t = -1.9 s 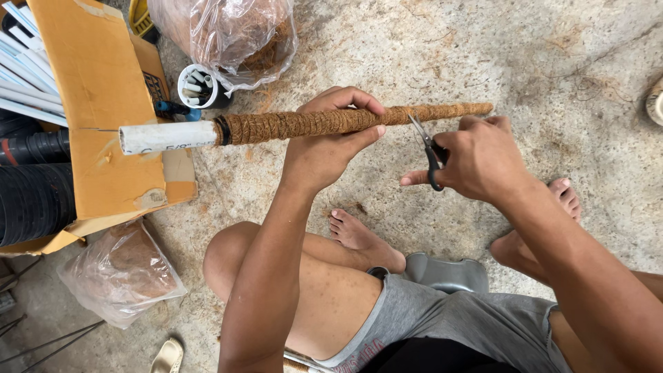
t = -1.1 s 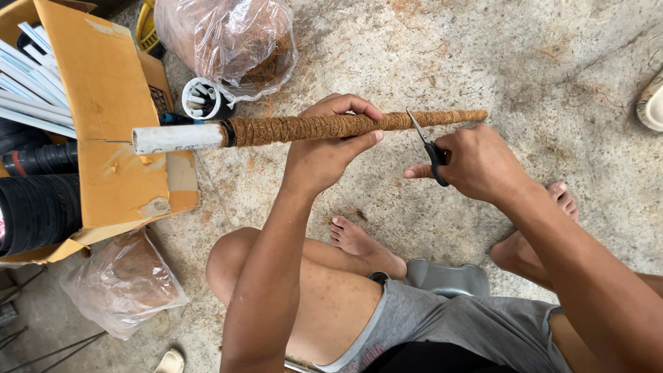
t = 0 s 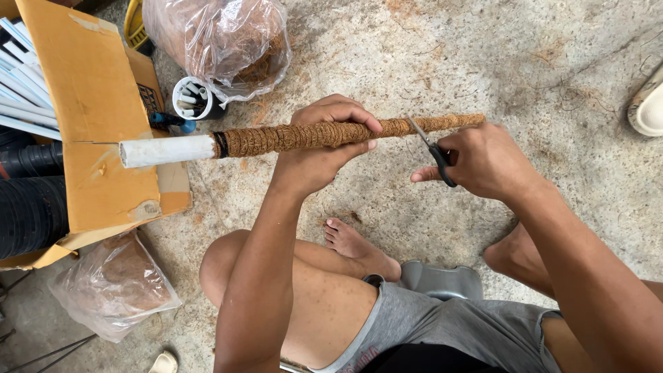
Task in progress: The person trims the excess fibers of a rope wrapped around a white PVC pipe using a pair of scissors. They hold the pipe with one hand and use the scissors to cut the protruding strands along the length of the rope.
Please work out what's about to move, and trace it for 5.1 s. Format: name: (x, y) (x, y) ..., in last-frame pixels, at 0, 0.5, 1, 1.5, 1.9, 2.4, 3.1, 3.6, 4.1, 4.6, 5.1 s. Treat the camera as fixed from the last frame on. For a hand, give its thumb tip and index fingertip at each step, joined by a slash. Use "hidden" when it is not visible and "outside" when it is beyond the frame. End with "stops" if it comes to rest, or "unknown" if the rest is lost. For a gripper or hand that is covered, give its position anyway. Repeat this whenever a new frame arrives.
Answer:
rope-wrapped white PVC pipe: (326, 135) (330, 142) (330, 153) (335, 153) (334, 138) (336, 134) (336, 119) (340, 112) (344, 114) (349, 118) (351, 118)
black-handled scissors: (434, 150) (434, 153) (442, 155) (436, 155) (439, 148) (434, 143) (434, 138) (417, 146) (436, 138) (439, 138) (442, 134)
left hand: (377, 145)/(378, 131) (380, 152)/(381, 140) (385, 158)/(386, 149) (387, 162)/(390, 150) (387, 147)/(388, 132) (386, 145)/(389, 125) (389, 127)/(379, 109) (391, 109)/(370, 124) (396, 115)/(375, 121) (401, 118)/(380, 115) (406, 122)/(386, 114)
right hand: (417, 183)/(461, 175) (418, 189)/(462, 181) (426, 192)/(473, 181) (422, 197)/(461, 174) (421, 183)/(466, 172) (415, 179)/(463, 170) (408, 169)/(456, 166) (386, 168)/(433, 174) (407, 168)/(455, 172) (414, 176)/(466, 169) (418, 170)/(465, 166)

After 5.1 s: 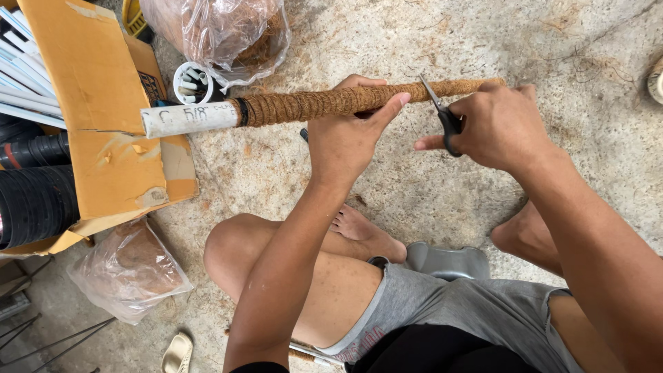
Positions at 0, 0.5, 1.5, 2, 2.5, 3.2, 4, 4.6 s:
rope-wrapped white PVC pipe: (348, 100) (345, 105) (351, 109) (354, 110) (353, 115) (354, 120) (341, 38) outside
black-handled scissors: (444, 114) (456, 113) (459, 116) (461, 116) (464, 113) (463, 120) (472, 107) outside
left hand: (405, 102)/(384, 94) (404, 106)/(384, 91) (406, 110)/(389, 93) (404, 117)/(399, 93) (403, 122)/(400, 97) (401, 128)/(402, 106) (386, 51)/(379, 32) (460, 84)/(503, 102)
right hand: (420, 153)/(469, 147) (431, 150)/(487, 140) (439, 158)/(488, 142) (445, 158)/(494, 140) (449, 157)/(494, 138) (447, 156)/(492, 142) (440, 115)/(450, 131) outside

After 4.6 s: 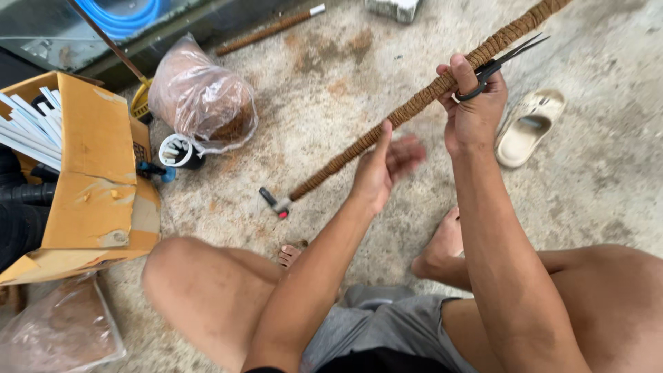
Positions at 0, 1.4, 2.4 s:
rope-wrapped white PVC pipe: (427, 95) (468, 136) (499, 152)
black-handled scissors: (491, 67) (515, 127) (546, 151)
left hand: (391, 132)/(411, 144) (481, 148)/(489, 150) (493, 152)/(522, 161)
right hand: (458, 58)/(460, 64) (516, 158)/(545, 129) (536, 190)/(565, 149)

